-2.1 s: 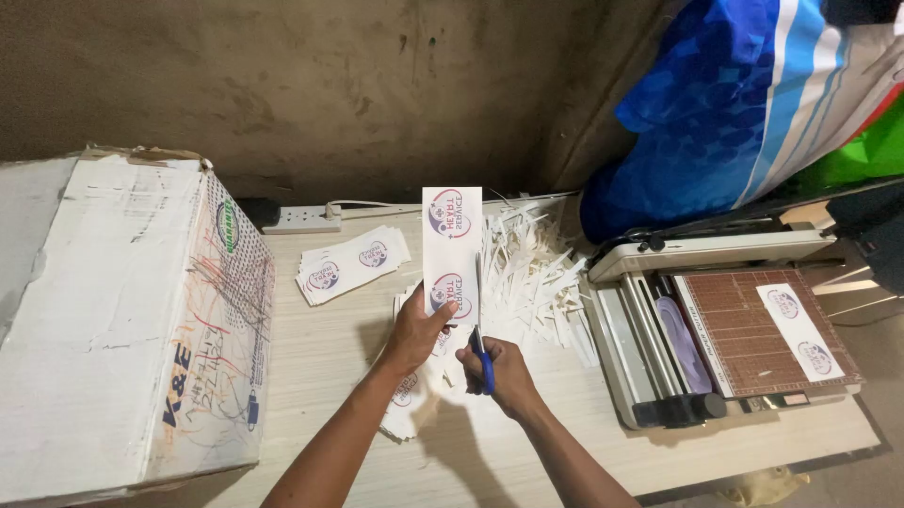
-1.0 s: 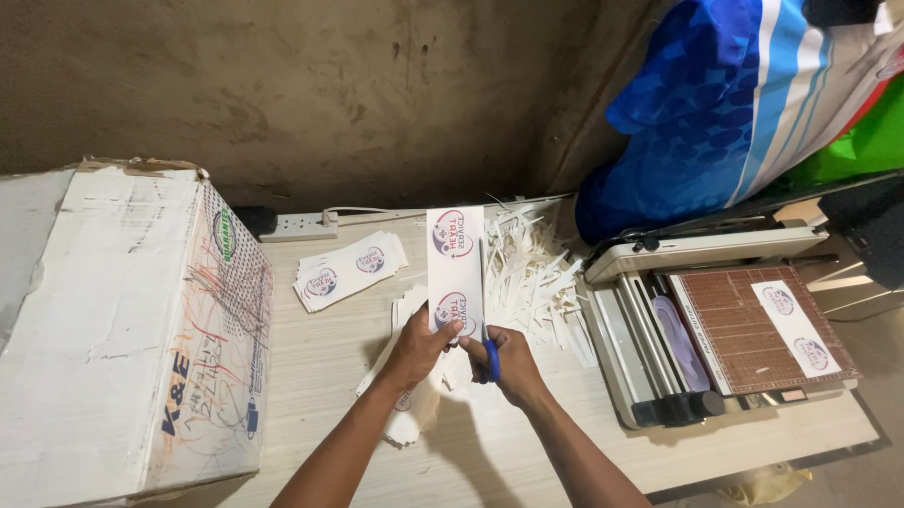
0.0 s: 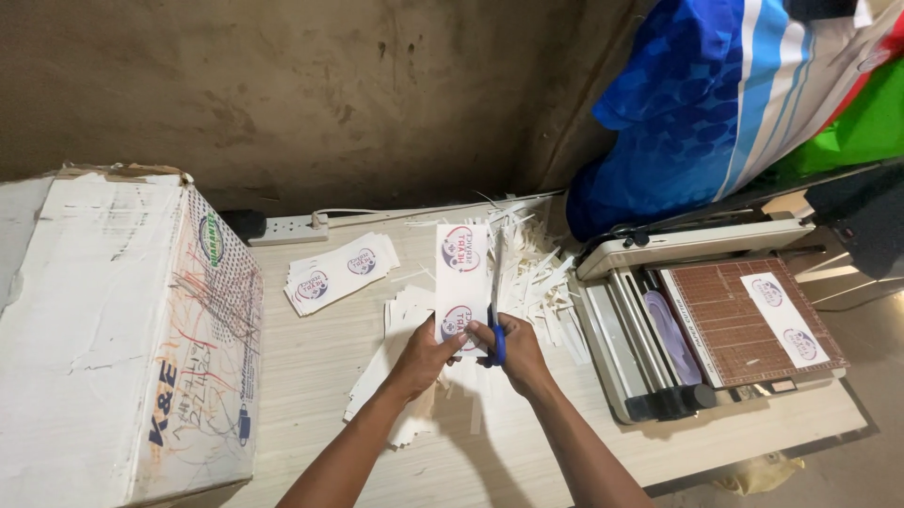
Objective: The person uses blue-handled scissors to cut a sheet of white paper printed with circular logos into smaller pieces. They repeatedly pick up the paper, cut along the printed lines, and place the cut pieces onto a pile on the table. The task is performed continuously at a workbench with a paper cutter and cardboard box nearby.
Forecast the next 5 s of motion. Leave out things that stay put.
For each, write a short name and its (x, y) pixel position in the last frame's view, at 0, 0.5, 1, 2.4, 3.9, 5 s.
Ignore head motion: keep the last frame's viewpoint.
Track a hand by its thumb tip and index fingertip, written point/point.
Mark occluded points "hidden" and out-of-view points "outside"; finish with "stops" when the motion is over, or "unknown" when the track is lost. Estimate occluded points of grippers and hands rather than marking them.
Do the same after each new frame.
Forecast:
blue-handled scissors: (496, 310) (499, 340) (506, 338) stops
white paper sheet with two logos: (462, 288) (439, 346) (349, 303) (336, 271) stops
left hand: (466, 335)/(463, 321) (406, 320)/(406, 318) (317, 328)/(318, 326) (472, 330)/(473, 318) (462, 348)/(438, 328) (444, 336)/(438, 328)
right hand: (471, 322)/(473, 331) (487, 365)/(495, 368) (494, 365)/(516, 367) (500, 375)/(522, 371) (513, 369)/(523, 364) (509, 366)/(521, 367)

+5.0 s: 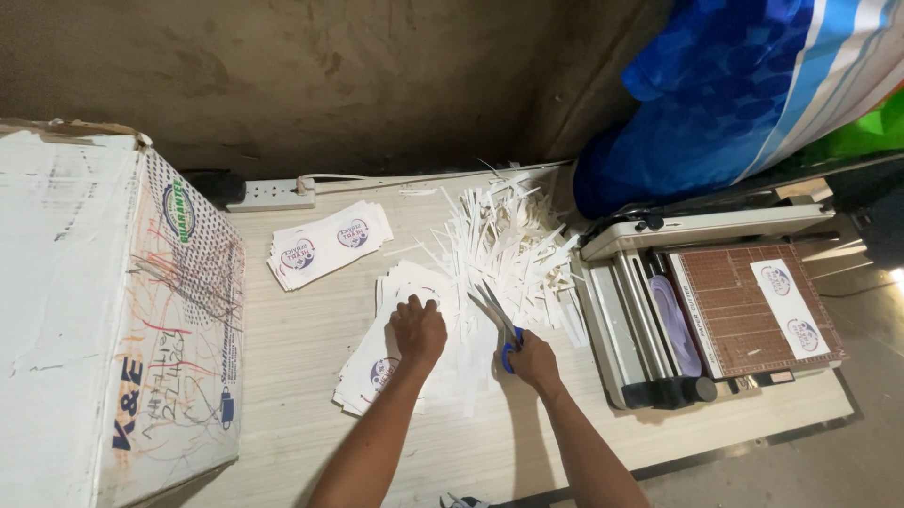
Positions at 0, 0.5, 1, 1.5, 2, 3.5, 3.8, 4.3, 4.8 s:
blue-handled scissors: (506, 325) (495, 300) (506, 310) (500, 301) (476, 332) (488, 328) (495, 329) (544, 294) (556, 262)
white paper sheet with two logos: (395, 349) (452, 305) (444, 277) (423, 320) (363, 283) (414, 284) (425, 284) (463, 308) (461, 302)
left hand: (437, 316)/(431, 308) (449, 346)/(447, 335) (452, 354)/(445, 341) (442, 347)/(435, 312) (413, 292)/(411, 287) (469, 299)/(462, 284) (478, 299)/(471, 282) (471, 364)/(479, 347) (420, 315)/(410, 300)
right hand: (505, 348)/(517, 349) (482, 316)/(472, 330) (469, 333)/(474, 329) (480, 336)/(483, 331) (450, 369)/(460, 364) (463, 351)/(471, 359) (469, 348)/(479, 361) (523, 309)/(506, 311) (523, 289)/(529, 280)

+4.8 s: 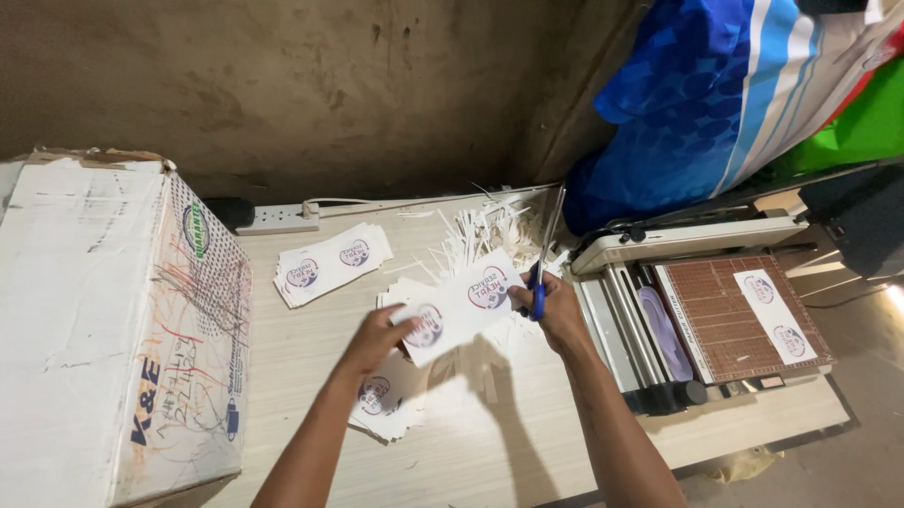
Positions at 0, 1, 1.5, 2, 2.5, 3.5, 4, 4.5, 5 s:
blue-handled scissors: (541, 265) (456, 345) (459, 336) (466, 330) (472, 326) (482, 315) (457, 344) (458, 337) (462, 329)
white paper sheet with two logos: (455, 306) (375, 273) (382, 272) (395, 279) (405, 286) (426, 247) (417, 229) (420, 226) (425, 240)
left hand: (417, 320)/(408, 307) (426, 278)/(425, 267) (435, 278)/(433, 267) (446, 289)/(445, 276) (454, 299)/(452, 289) (434, 295)/(429, 284) (426, 277)/(421, 263) (430, 276)/(425, 265) (436, 289)/(435, 277)
right hand: (512, 291)/(517, 284) (435, 373)/(441, 375) (439, 358)/(447, 368) (444, 351)/(453, 361) (450, 346)/(460, 358) (457, 341)/(460, 342) (437, 369)/(443, 373) (439, 360)/(448, 369) (441, 352)/(449, 361)

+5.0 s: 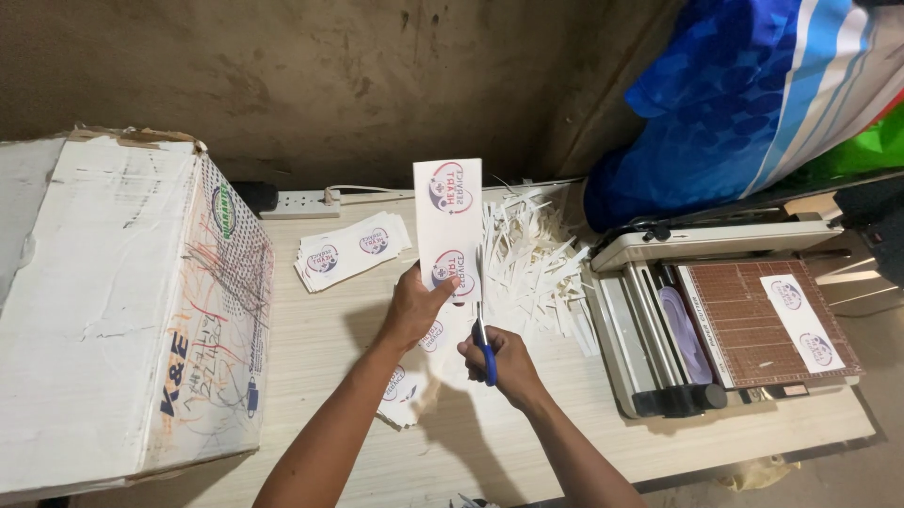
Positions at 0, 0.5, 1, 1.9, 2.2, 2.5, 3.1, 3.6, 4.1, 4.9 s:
blue-handled scissors: (482, 322) (485, 315) (494, 307) (507, 294) (508, 294) (510, 293) (548, 275) (503, 295) (470, 335) (474, 329)
white paper sheet with two logos: (449, 230) (455, 236) (466, 253) (476, 265) (478, 266) (479, 268) (464, 293) (443, 248) (430, 220) (437, 217)
left hand: (458, 280)/(457, 268) (462, 285)/(461, 272) (468, 300)/(467, 287) (476, 315)/(476, 297) (478, 315)/(474, 297) (480, 319)/(471, 294) (417, 272)/(416, 269) (462, 291)/(451, 279) (440, 265)/(437, 249) (448, 263)/(445, 249)
right hand: (460, 344)/(467, 352) (462, 337)/(469, 347) (469, 323)/(470, 329) (481, 303)/(478, 303) (481, 303)/(479, 304) (486, 302)/(484, 308) (518, 303)/(523, 300) (476, 316)/(476, 321) (449, 362)/(455, 365) (452, 351)/(461, 361)

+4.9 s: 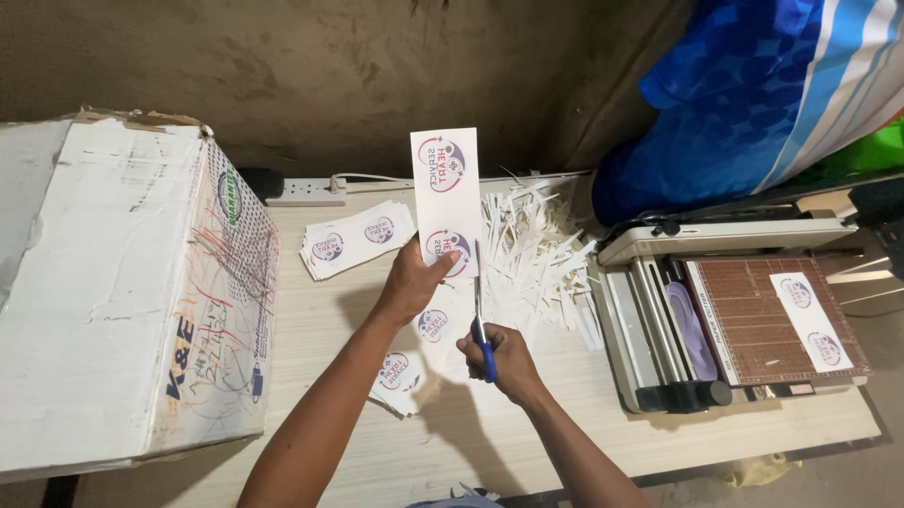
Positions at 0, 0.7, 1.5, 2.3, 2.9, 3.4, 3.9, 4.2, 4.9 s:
blue-handled scissors: (480, 319) (489, 309) (503, 298) (513, 286) (518, 285) (555, 284) (529, 314) (520, 330) (521, 330)
white paper sheet with two logos: (446, 206) (467, 224) (481, 242) (491, 256) (491, 264) (475, 295) (404, 267) (346, 233) (358, 231)
left hand: (457, 252)/(454, 238) (469, 272)/(466, 253) (481, 290)/(479, 276) (489, 303)/(488, 286) (487, 309)/(482, 290) (428, 308)/(431, 305) (371, 292)/(373, 292) (321, 264)/(320, 262) (410, 328)/(406, 313)
right hand: (458, 341)/(467, 350) (466, 327)/(472, 338) (477, 309)/(480, 321) (486, 292)/(485, 298) (494, 293)/(492, 296) (523, 303)/(529, 306) (507, 328)/(518, 337) (518, 352)/(533, 352) (511, 351)/(531, 354)

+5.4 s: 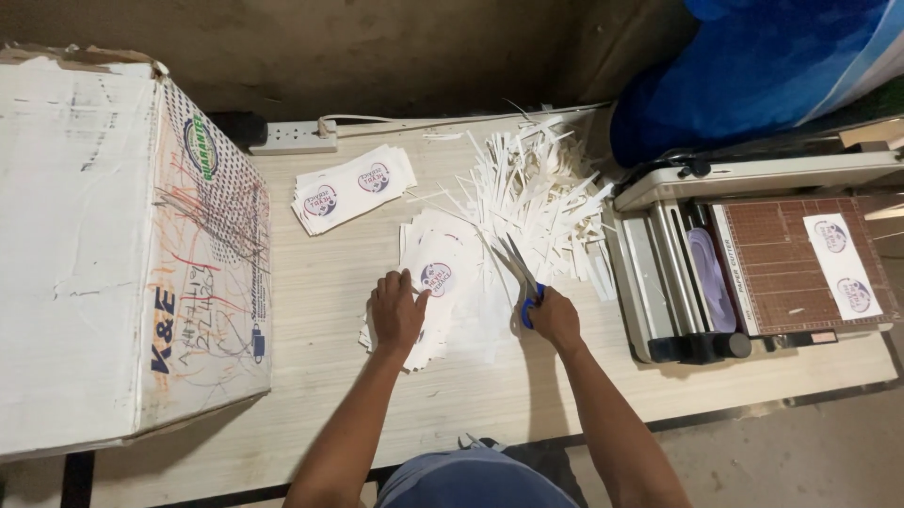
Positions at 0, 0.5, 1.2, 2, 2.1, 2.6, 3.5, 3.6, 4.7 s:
blue-handled scissors: (524, 281) (525, 281) (522, 280) (525, 281) (528, 279) (540, 248) (481, 293) (476, 294) (506, 265)
white paper sheet with two logos: (425, 301) (425, 301) (425, 301) (438, 274) (439, 263) (456, 258) (381, 214) (385, 212) (431, 215)
left hand: (430, 294)/(405, 272) (490, 216)/(481, 202) (457, 292)/(443, 267) (426, 282)/(434, 271) (429, 276)/(434, 270) (422, 258)/(411, 239) (447, 219)/(440, 207) (449, 216)/(444, 205) (490, 231)/(484, 216)
right hand: (519, 304)/(541, 306) (518, 303)/(539, 306) (527, 304)/(538, 302) (529, 305)/(539, 303) (516, 302)/(530, 310) (511, 271)/(521, 275) (459, 320)/(464, 312) (451, 321)/(459, 316) (479, 288)/(486, 295)

